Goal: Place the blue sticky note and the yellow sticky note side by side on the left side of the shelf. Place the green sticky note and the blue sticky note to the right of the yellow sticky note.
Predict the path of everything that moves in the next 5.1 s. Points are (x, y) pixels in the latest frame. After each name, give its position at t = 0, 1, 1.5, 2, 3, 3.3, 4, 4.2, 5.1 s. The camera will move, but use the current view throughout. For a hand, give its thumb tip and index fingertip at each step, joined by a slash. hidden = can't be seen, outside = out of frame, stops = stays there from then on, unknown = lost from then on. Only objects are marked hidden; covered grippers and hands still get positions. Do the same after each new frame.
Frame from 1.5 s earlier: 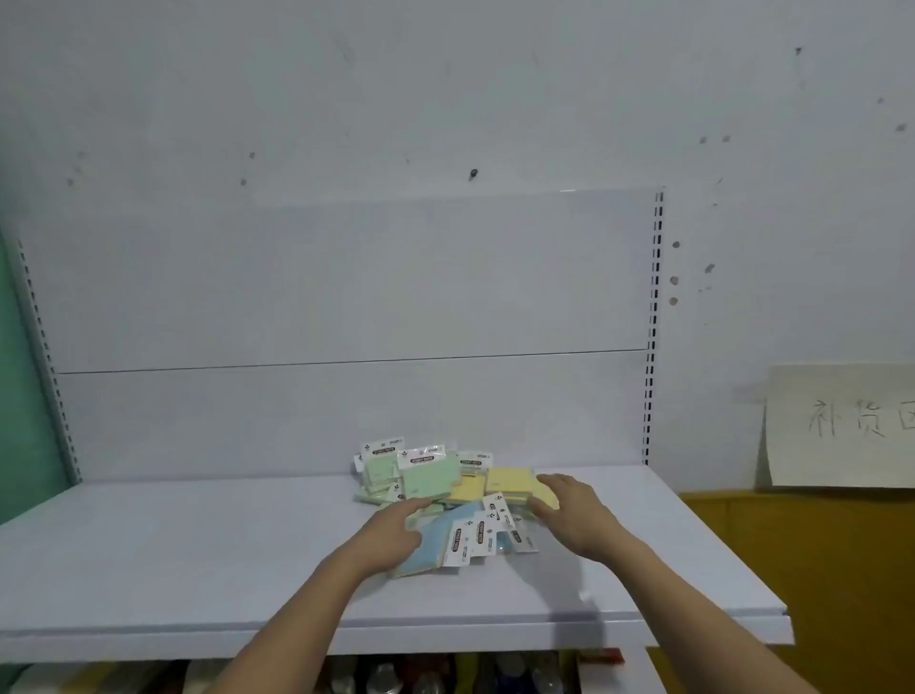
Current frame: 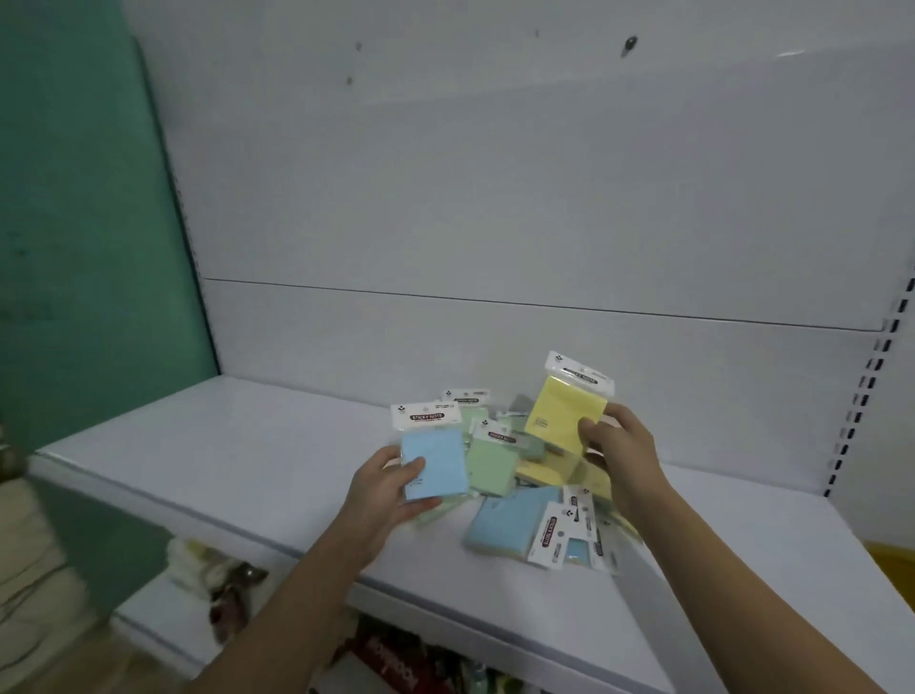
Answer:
blue sticky note pack: (432, 452) (72, 423) (161, 376) (226, 362) (238, 361) stops
yellow sticky note pack: (568, 406) (225, 407) (263, 378) (284, 374) stops
left hand: (422, 464)/(423, 456) (66, 449)/(65, 425) (151, 393)/(151, 375) (214, 375)/(218, 363) (223, 365)/(223, 355) (218, 361)/(218, 354) (232, 414)/(264, 407) (237, 489)/(277, 472) (485, 468)/(473, 451)
right hand: (582, 428)/(580, 412) (232, 415)/(232, 403) (268, 390)/(268, 378) (286, 382)/(290, 375) (287, 373)/(292, 369) (292, 372)/(298, 377) (247, 469)/(303, 469) (276, 535)/(339, 537) (511, 522)/(551, 543)

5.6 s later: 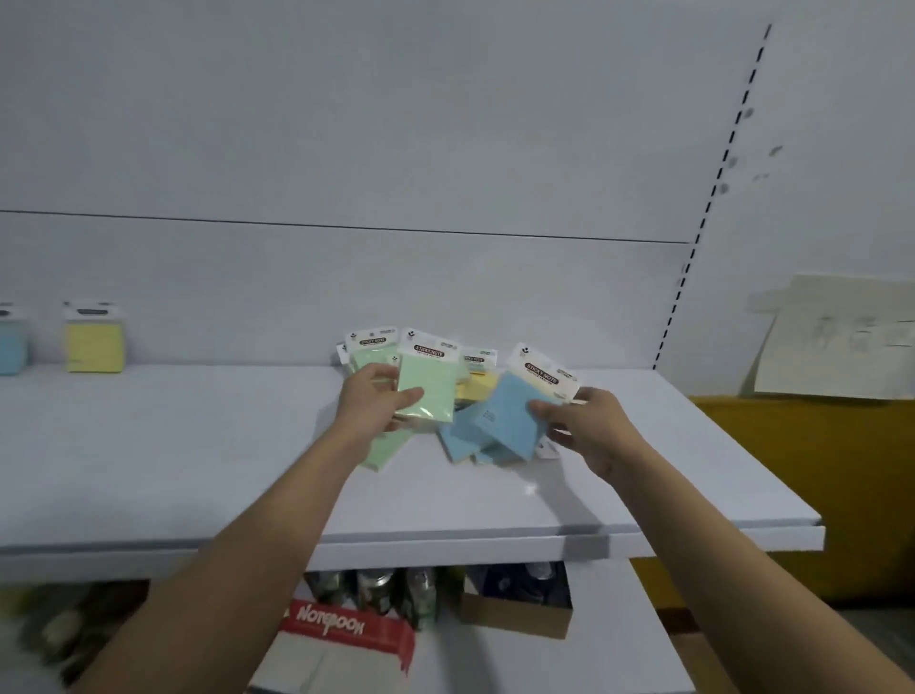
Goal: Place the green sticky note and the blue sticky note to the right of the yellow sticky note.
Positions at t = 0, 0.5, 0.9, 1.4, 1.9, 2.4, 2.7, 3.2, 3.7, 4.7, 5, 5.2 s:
green sticky note pack: (427, 379) (195, 453) outside outside outside (170, 346) (191, 345) stops
blue sticky note pack: (520, 405) (385, 418) (196, 431) (54, 421) (141, 345) (235, 351) (242, 353) (241, 345) (57, 330) outside stops
left hand: (422, 393)/(402, 375) (177, 488)/(165, 471) outside outside outside (157, 361)/(149, 341) (178, 355)/(176, 340) (156, 348)/(146, 337) outside outside outside outside
right hand: (530, 411)/(541, 397) (414, 394)/(397, 386) (201, 450)/(221, 422) (50, 434)/(69, 413) (143, 353)/(151, 343) (242, 366)/(236, 349) (247, 366)/(247, 351) (245, 362)/(241, 346) (54, 344)/(63, 334) outside/(23, 345) outside/(1, 367) outside

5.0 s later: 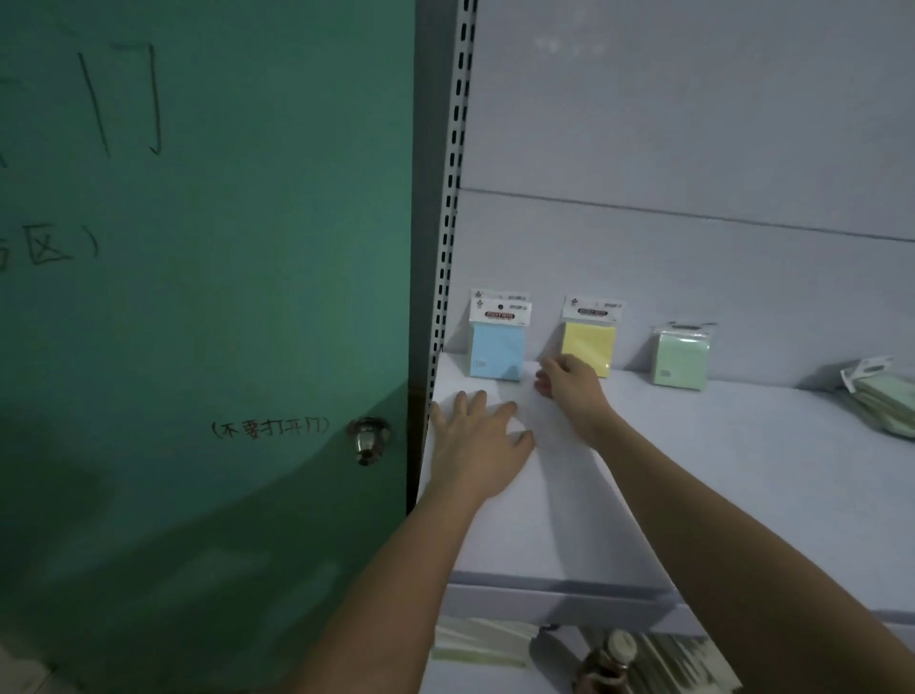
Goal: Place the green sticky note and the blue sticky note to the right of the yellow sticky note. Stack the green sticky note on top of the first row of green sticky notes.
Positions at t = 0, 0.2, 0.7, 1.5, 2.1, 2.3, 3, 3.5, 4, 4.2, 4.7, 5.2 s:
green sticky note pack: outside outside outside outside outside outside outside (905, 443) (794, 412) (739, 383) (691, 365) (687, 361)
green sticky note pack: (885, 386) (885, 386) (885, 386) (885, 386) (894, 387) (910, 371) outside (824, 498) (715, 439) (678, 415) (635, 389) (634, 388)
left hand: (524, 428)/(511, 401) (524, 428)/(506, 409) outside/(860, 488) outside (907, 398)/(883, 395) outside/(896, 363) outside (882, 557)/(830, 506) (738, 480)/(714, 441) (691, 447)/(677, 414) (641, 414)/(632, 383) (639, 413)/(634, 382)
right hand: (548, 361)/(540, 370) (606, 403)/(590, 400) outside outside outside outside outside outside (817, 427)/(818, 416) (757, 396)/(763, 388) (716, 376)/(711, 369) (710, 374)/(711, 365)

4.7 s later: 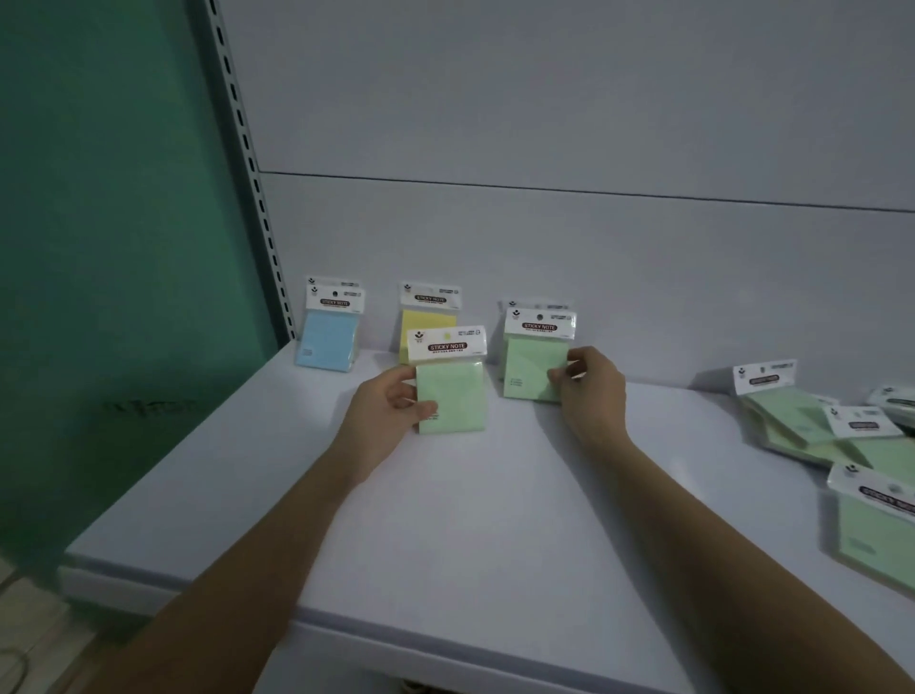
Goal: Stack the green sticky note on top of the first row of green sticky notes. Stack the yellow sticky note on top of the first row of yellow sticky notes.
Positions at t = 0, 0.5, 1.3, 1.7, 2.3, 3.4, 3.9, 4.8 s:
green sticky note pack: (536, 356) (534, 352) (538, 314) (538, 314) hidden hidden hidden hidden
green sticky note pack: (450, 382) (448, 382) (531, 371) stops
yellow sticky note pack: outside outside outside outside outside outside outside (587, 449)
yellow sticky note pack: outside outside outside outside outside outside (889, 441) (422, 458)
left hand: (433, 410)/(432, 375) (432, 410)/(430, 375) (513, 394)/(499, 373) (517, 379)/(493, 362) (622, 343)/(630, 331) outside (912, 496)/(878, 451) (416, 521)/(401, 479)
right hand: (560, 370)/(562, 362) (553, 367)/(565, 357) (603, 416)/(608, 404) (606, 412)/(610, 400) (795, 405)/(785, 441) outside outside (592, 464)/(593, 445)

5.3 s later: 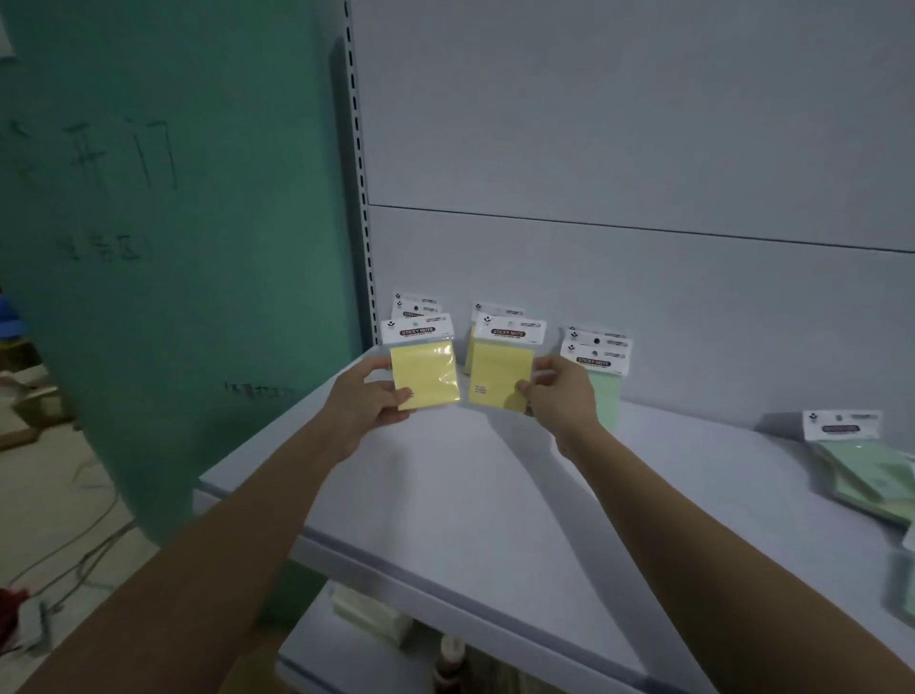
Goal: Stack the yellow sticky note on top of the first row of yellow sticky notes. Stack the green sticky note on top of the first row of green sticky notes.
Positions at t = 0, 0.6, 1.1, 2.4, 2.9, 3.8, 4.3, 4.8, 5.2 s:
yellow sticky note pack: (503, 365) (482, 350) (464, 318) (464, 318) hidden hidden hidden hidden hidden
yellow sticky note pack: (422, 363) (445, 353) (465, 366) (484, 358) stops
green sticky note pack: (861, 454) (861, 454) (861, 454) (861, 454) (861, 454) (873, 448) (859, 431) (902, 414) outside
left hand: (412, 398)/(404, 367) (421, 379)/(424, 350) (440, 392)/(444, 362) (480, 384)/(470, 349) (781, 560)/(729, 508) (888, 472)/(871, 461) (877, 459)/(858, 450) outside/(910, 403) outside
right hand: (521, 385)/(525, 372) (508, 370)/(512, 365) (504, 399)/(510, 386) (504, 412)/(510, 400) (913, 611)/(886, 586) outside outside outside outside

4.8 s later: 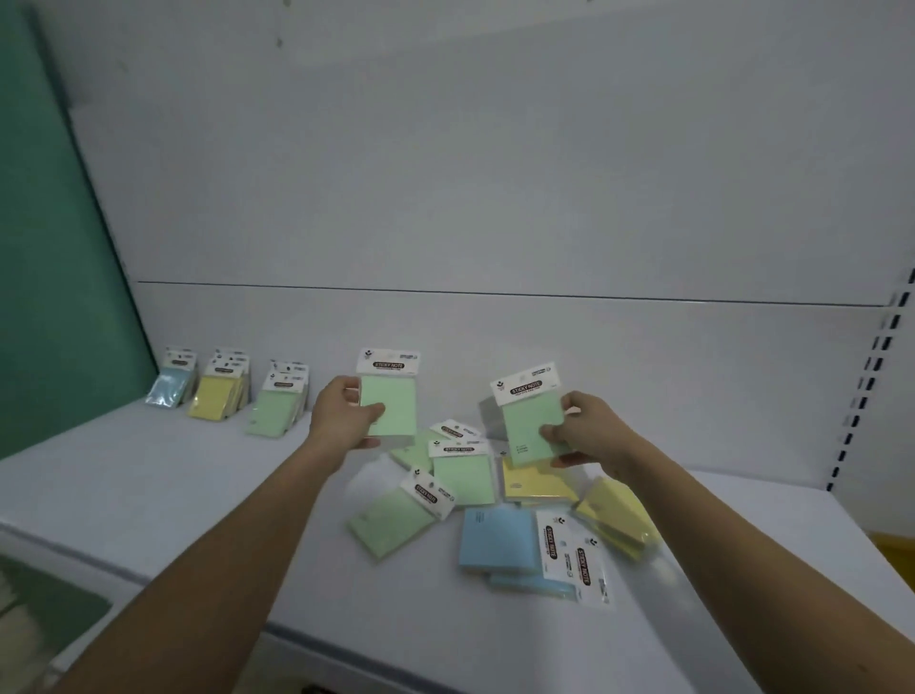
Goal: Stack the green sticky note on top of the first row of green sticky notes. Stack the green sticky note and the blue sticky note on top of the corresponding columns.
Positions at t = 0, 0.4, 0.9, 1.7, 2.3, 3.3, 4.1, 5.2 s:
green sticky note pack: (532, 416) (444, 432) (150, 499) (112, 426) (93, 407) (0, 384) (0, 384) hidden
green sticky note pack: (387, 395) (317, 413) (80, 490) (146, 433) (180, 422) (198, 423) (251, 424) (223, 425)
left hand: (380, 406)/(365, 386) (301, 434)/(291, 406) (29, 529)/(47, 482) (117, 454)/(126, 426) (159, 441)/(163, 417) (177, 439)/(189, 417) (232, 429)/(234, 412) (383, 462)/(390, 445)
right hand: (543, 431)/(553, 417) (466, 445)/(473, 433) (258, 490)/(263, 476) (239, 435)/(250, 427) (256, 424)/(276, 418) (297, 442)/(318, 435) (295, 443)/(315, 436) (499, 524)/(519, 540)

